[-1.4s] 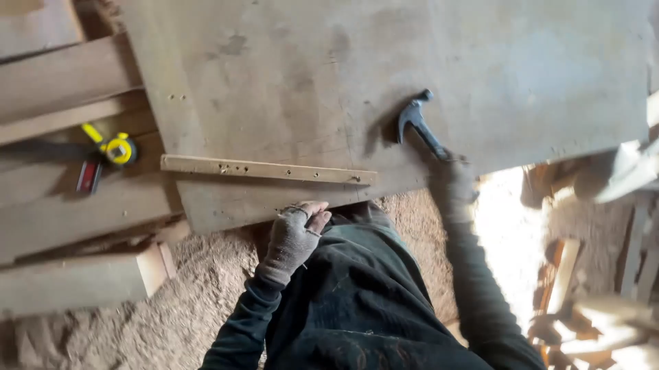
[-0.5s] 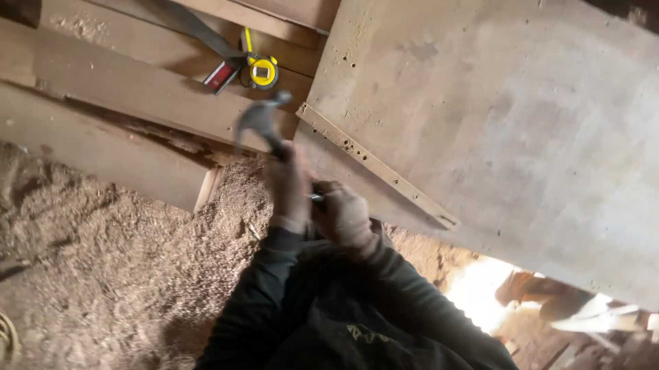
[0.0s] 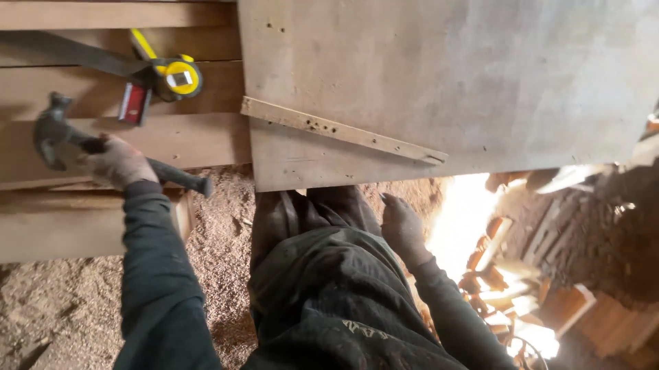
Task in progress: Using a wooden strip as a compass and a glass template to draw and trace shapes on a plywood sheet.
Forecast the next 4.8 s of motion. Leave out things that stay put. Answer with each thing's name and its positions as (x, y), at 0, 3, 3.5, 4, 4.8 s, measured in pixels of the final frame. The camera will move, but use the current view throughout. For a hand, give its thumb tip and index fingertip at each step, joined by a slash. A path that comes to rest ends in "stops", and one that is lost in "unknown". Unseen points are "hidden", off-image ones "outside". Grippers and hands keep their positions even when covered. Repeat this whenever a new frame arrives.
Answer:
claw hammer with dark handle: (115, 154) (144, 142) stops
gray marking pen: hidden (331, 219) (377, 139) (363, 140) (359, 145)
left hand: (98, 135)/(88, 148) (285, 152)/(287, 143) (287, 125)/(253, 99) (256, 152)/(244, 142) (255, 151)/(251, 142)
right hand: (388, 207)/(382, 195) (340, 227)/(336, 217) (354, 130)/(356, 124) (343, 129)/(344, 123) (342, 133)/(341, 131)

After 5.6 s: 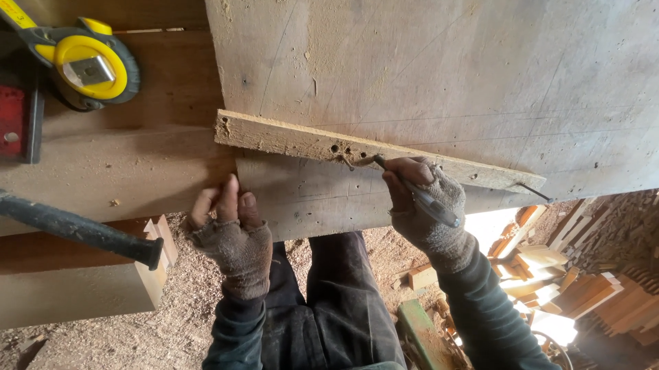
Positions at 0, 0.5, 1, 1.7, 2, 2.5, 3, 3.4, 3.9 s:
wooden compass strip with holes: (379, 156) (381, 145) (393, 106) (382, 156) (380, 153) (379, 152) (384, 110) (393, 106) (408, 89)
gray marking pen: (419, 192) (429, 178) (440, 147) (404, 194) (418, 184) (418, 189) (441, 146) (447, 132) (472, 105)
left hand: (246, 199)/(231, 181) (278, 138)/(270, 95) (249, 92)/(218, 58) (254, 252)/(246, 248) (258, 248)/(254, 248) (298, 160)/(277, 110) (292, 95)/(275, 50) (259, 221)/(230, 204) (269, 223)/(234, 204)
right hand: (392, 166)/(388, 165) (400, 154)/(399, 154) (412, 122)/(407, 119) (390, 173)/(385, 175) (390, 162)/(389, 164) (391, 165)/(390, 164) (407, 117)/(405, 121) (422, 103)/(417, 111) (440, 84)/(437, 81)

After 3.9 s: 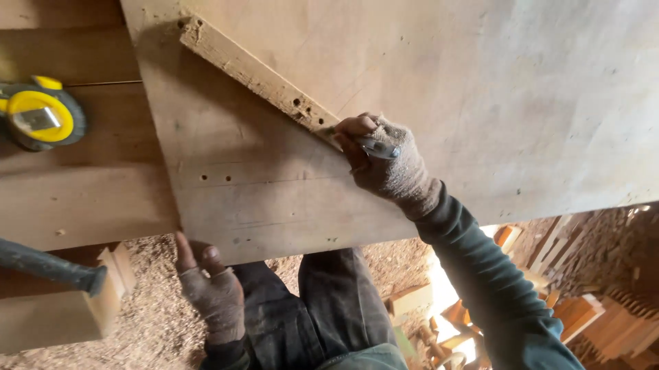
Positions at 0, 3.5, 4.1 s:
wooden compass strip with holes: (335, 128) (542, 125) (525, 179)
gray marking pen: (371, 145) (635, 127) (614, 194)
left hand: (208, 249)/(179, 231) (167, 246)/(186, 257) (209, 255)/(193, 243)
right hand: (342, 128)/(341, 125) (583, 112)/(578, 115) (583, 183)/(566, 183)

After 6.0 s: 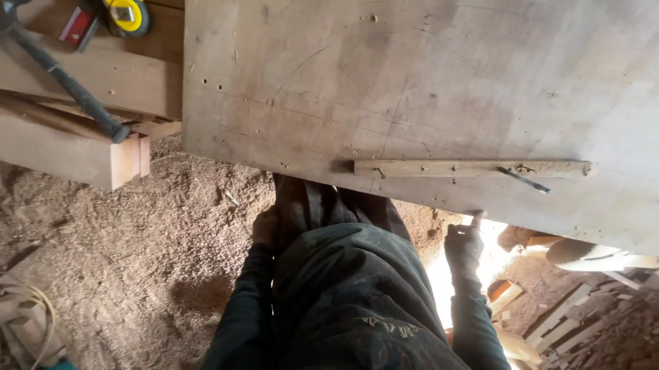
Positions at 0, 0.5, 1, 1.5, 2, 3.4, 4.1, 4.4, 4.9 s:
left hand: (273, 217)/(275, 211) (284, 198)/(278, 201) (279, 203)/(272, 201) (250, 177)/(245, 180) (242, 177)/(237, 180) (230, 180)/(232, 170) (234, 169)/(229, 168) (249, 177)/(244, 178) (308, 189)/(301, 186)
right hand: (449, 225)/(476, 209) (458, 228)/(487, 216) (448, 171)/(435, 189) (448, 161)/(436, 179) (445, 156)/(433, 176) (440, 155)/(430, 176) (444, 157)/(430, 178) (443, 179)/(427, 186) (468, 200)/(469, 203)

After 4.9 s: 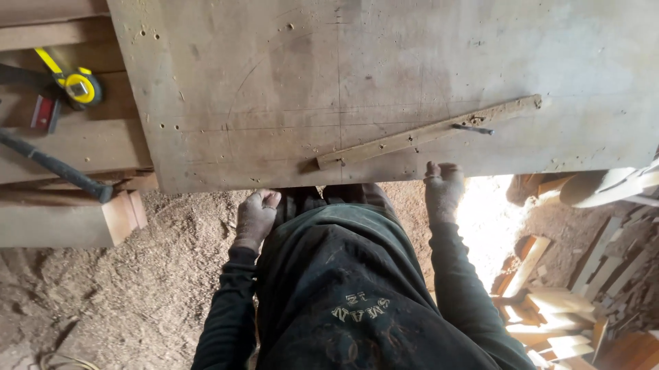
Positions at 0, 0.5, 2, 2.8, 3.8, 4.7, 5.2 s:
wooden compass strip with holes: (430, 132) (426, 133) (439, 131) (429, 93) (432, 97) (430, 101) (440, 105)
gray marking pen: (473, 128) (473, 128) (473, 128) (473, 128) (473, 128) (473, 128) (468, 77)
left hand: (279, 193)/(275, 193) (346, 170)/(335, 142) (352, 165)/(340, 146) (353, 160)/(335, 147) (348, 162)/(337, 146) (347, 161)/(336, 145) (347, 169)/(330, 149)
right hand: (432, 161)/(434, 165) (470, 159)/(470, 160) (476, 154)/(473, 162) (476, 155)/(472, 163) (475, 155)/(471, 162) (472, 153)/(470, 158) (442, 85)/(450, 63)

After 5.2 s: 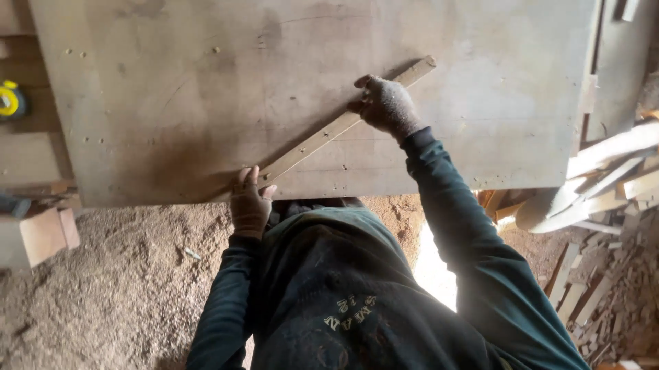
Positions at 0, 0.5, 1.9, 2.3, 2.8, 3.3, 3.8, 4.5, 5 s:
wooden compass strip with holes: (345, 122) (340, 124) (317, 124) stops
gray marking pen: (369, 97) (386, 95) hidden hidden hidden hidden hidden hidden hidden
left hand: (274, 187)/(255, 166) (274, 186)/(260, 170) (157, 250)/(148, 250) (153, 247)/(150, 246) (157, 234)/(157, 231) (169, 231)/(164, 227) (168, 227)/(164, 224) (172, 233)/(168, 230) (177, 231)/(172, 226)
right hand: (350, 105)/(356, 85) (365, 90)/(360, 85) (323, 253)/(329, 255) (311, 238)/(317, 245) (317, 252)/(319, 261) (318, 257)/(315, 264) (312, 262)/(312, 263) stops

